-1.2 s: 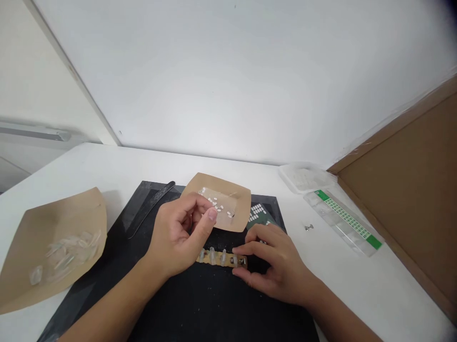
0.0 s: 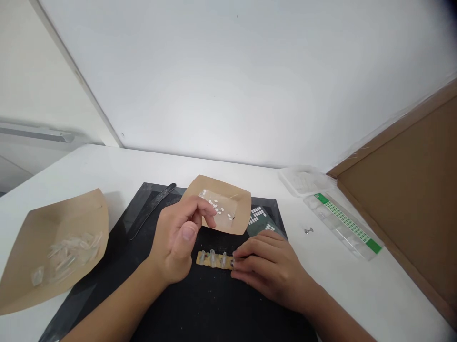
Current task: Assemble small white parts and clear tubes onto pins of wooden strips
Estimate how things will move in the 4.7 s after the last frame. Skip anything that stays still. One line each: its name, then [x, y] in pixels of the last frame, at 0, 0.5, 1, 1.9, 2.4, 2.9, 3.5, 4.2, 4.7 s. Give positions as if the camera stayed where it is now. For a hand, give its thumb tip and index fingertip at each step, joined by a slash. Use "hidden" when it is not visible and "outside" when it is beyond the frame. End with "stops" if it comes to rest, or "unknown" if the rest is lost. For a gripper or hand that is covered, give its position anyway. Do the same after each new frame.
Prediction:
small clear tube: hidden hidden hidden hidden hidden hidden [76, 233] [64, 234] [234, 279]
left hand: [194, 220]/[216, 215] [211, 252]/[218, 221] [224, 248]/[220, 233] unknown
right hand: [235, 272]/[241, 270] [235, 265]/[243, 277] [236, 273]/[232, 269] [261, 250]/[262, 220] [256, 257]/[254, 228] [256, 259]/[254, 229] [260, 260]/[257, 234] [258, 262]/[248, 256] [242, 279]/[235, 267]

